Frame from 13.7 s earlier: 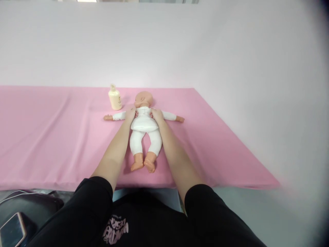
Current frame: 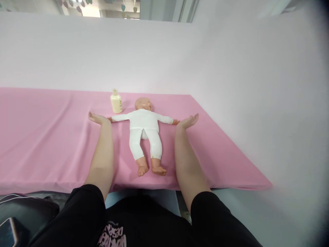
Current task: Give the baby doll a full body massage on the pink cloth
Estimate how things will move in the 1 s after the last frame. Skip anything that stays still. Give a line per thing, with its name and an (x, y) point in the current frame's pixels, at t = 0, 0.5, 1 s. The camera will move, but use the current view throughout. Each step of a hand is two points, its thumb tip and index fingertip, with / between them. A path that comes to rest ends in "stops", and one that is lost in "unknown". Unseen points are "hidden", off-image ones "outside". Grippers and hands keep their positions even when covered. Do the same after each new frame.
left hand: (92, 113)/(90, 111) (145, 114)/(143, 107) (131, 103)/(131, 95)
right hand: (193, 115)/(198, 110) (142, 114)/(143, 106) (138, 124)/(141, 116)

